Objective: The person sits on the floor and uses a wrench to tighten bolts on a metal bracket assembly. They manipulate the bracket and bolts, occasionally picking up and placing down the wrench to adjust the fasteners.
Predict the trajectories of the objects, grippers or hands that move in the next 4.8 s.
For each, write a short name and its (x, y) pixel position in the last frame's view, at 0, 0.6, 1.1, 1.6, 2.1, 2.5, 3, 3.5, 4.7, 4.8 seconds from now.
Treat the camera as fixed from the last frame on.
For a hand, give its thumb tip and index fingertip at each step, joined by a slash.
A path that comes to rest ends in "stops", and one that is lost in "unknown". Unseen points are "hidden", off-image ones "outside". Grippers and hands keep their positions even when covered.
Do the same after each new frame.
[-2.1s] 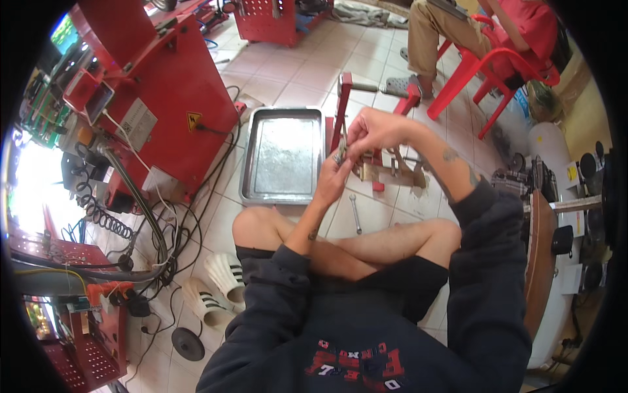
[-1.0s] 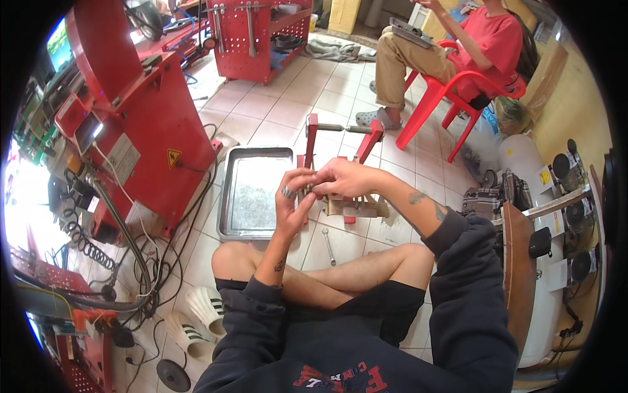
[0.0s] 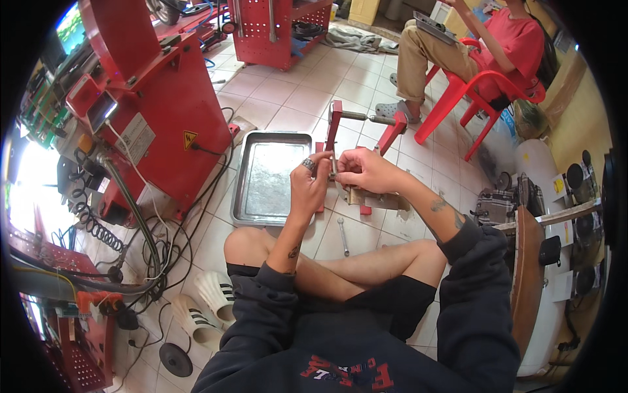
left hand: (334, 169)/(333, 156) (330, 168)/(331, 159) (334, 171)/(331, 165) (333, 179)/(331, 162) (338, 165)/(332, 173) (342, 177)/(339, 166) (339, 179)/(342, 166) (338, 169)/(333, 161) stops

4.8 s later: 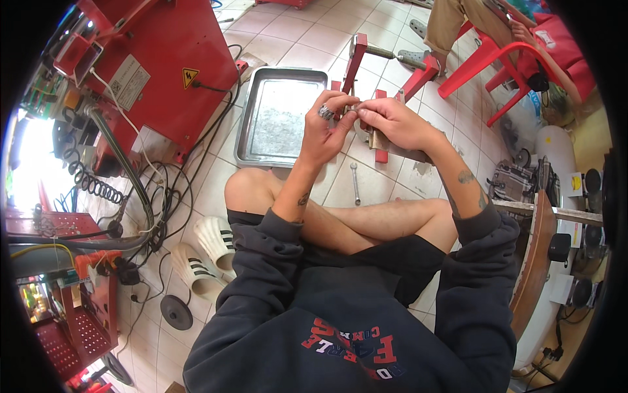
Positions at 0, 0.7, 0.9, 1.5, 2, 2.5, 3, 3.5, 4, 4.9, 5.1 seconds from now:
brass-headed thumb screw: (351, 109) (351, 112) (349, 112) (350, 108) (337, 110) (335, 104) (341, 107) (336, 106) (341, 115) hidden hidden
left hand: (355, 111)/(354, 100) (351, 112)/(349, 96) (352, 114)/(350, 94) (349, 111)/(344, 89) (337, 111)/(338, 92) (328, 109)/(332, 95) (336, 104)/(340, 97) (337, 107)/(334, 104) (347, 111)/(343, 108) (369, 112)/(362, 104) (368, 105)/(356, 106)
right hand: (360, 114)/(357, 122) (360, 115)/(358, 118) (360, 117)/(358, 118) (356, 111)/(357, 117) (351, 115)/(351, 116) (347, 118)/(348, 120) (349, 119)/(354, 114) (349, 113)/(350, 114) (358, 117)/(359, 120) (373, 112)/(372, 118) (371, 116)/(371, 114)

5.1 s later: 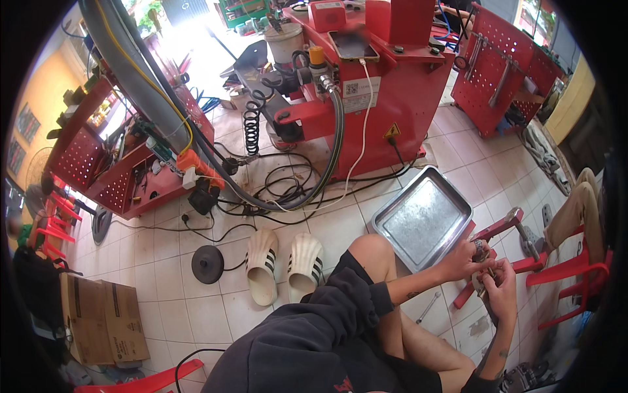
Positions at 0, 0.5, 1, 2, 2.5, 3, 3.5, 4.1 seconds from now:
brass-headed thumb screw: hidden hidden (477, 252) (473, 252) (448, 216) (400, 245) (413, 245) (413, 245)
metal bracket assembly: (486, 300) (486, 300) (486, 300) (486, 300) (486, 300) (486, 300) (486, 300) (496, 315)
left hand: (493, 263)/(485, 258) (475, 270)/(485, 260) (483, 260)/(486, 238) (476, 256)/(480, 232) (458, 211)/(457, 206) (403, 245)/(401, 236) (496, 254)/(494, 248) (510, 304)/(514, 299)
right hand: (487, 272)/(488, 271) (490, 266)/(481, 267) (480, 270)/(480, 267) (481, 265)/(478, 265) (488, 268)/(494, 262) (513, 313)/(505, 309) (516, 304)/(501, 309) (525, 341)/(521, 313)

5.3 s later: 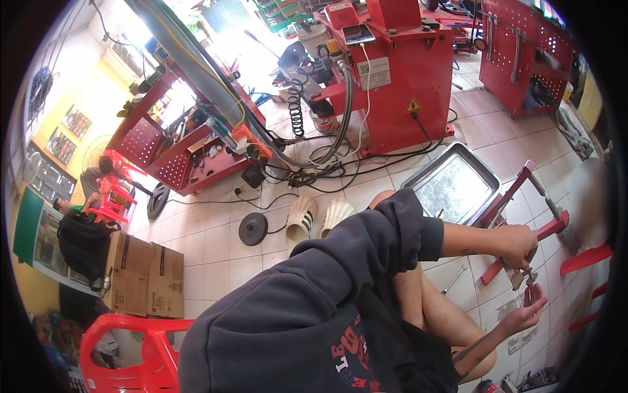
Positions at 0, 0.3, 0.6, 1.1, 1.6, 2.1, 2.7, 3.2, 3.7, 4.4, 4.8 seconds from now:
left hand: (522, 270)/(518, 264) (527, 266)/(522, 260) (524, 268)/(519, 261) (524, 260)/(519, 255) (528, 259)/(518, 253) (532, 260)/(517, 259) (522, 262)/(522, 255) (527, 262)/(529, 255) (527, 270)/(536, 254) (528, 263)/(518, 258) (522, 265)/(519, 254)
right hand: (545, 299)/(539, 283) (546, 303)/(543, 285) (544, 298)/(543, 283) (536, 283)/(543, 268) (540, 279)/(540, 265) (536, 274)/(529, 276) (538, 272)/(545, 259) (536, 270)/(543, 257) (536, 273)/(527, 270) (529, 279)/(538, 261) (539, 273)/(537, 262)

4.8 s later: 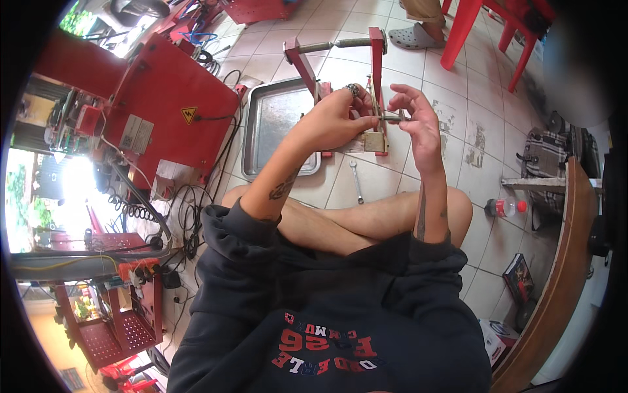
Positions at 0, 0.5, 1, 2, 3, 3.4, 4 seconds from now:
metal thumb screw with round knob: (396, 118) (388, 117) (391, 116) (396, 118) (413, 114) (410, 118) (403, 115)
metal bracket assembly: (361, 141) (363, 140) (364, 140) (370, 138) (375, 130) (375, 134) (372, 137)
left hand: (378, 117)/(369, 112) (372, 99)/(351, 126) (381, 112)/(365, 116) (381, 99)/(361, 120) (392, 88)/(374, 113) (392, 89)/(376, 113) (386, 86)/(366, 119)
right hand: (403, 103)/(391, 98) (391, 104)/(391, 110) (394, 106)/(392, 108) (407, 116)/(402, 112) (414, 118)/(406, 101) (413, 117)/(407, 105) (408, 122)/(406, 112)

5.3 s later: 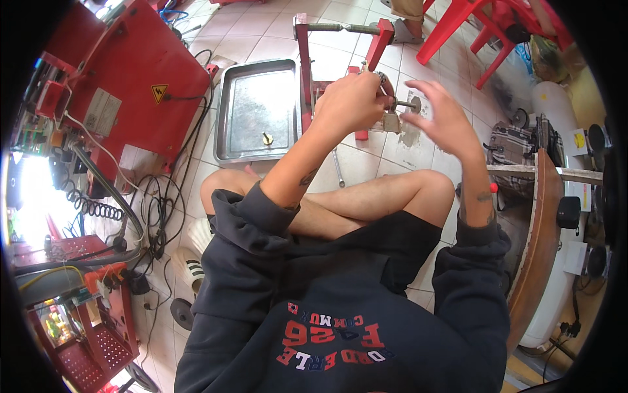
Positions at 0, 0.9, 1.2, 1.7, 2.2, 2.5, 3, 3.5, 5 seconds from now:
metal thumb screw with round knob: (412, 105) (404, 106) (410, 107) (397, 103) (405, 102) (401, 101) (400, 102) (401, 102) (429, 98)
metal bracket assembly: (379, 120) (378, 122) (378, 122) (377, 121) (381, 121) (386, 121) (383, 120) (384, 121) (350, 99)
left hand: (385, 100)/(379, 98) (390, 103)/(374, 106) (388, 99)/(366, 106) (385, 106)/(375, 104) (385, 100)/(373, 108) (386, 101)/(374, 106) (379, 100)/(368, 104) (378, 100)/(372, 104) (402, 123)/(396, 111)
right hand: (406, 107)/(411, 80) (399, 95)/(399, 109) (401, 94)/(402, 107) (404, 107)/(407, 105) (409, 107)/(408, 95) (408, 113)/(408, 104) (405, 108)/(398, 96) (406, 105)/(405, 98) (425, 105)/(423, 90)

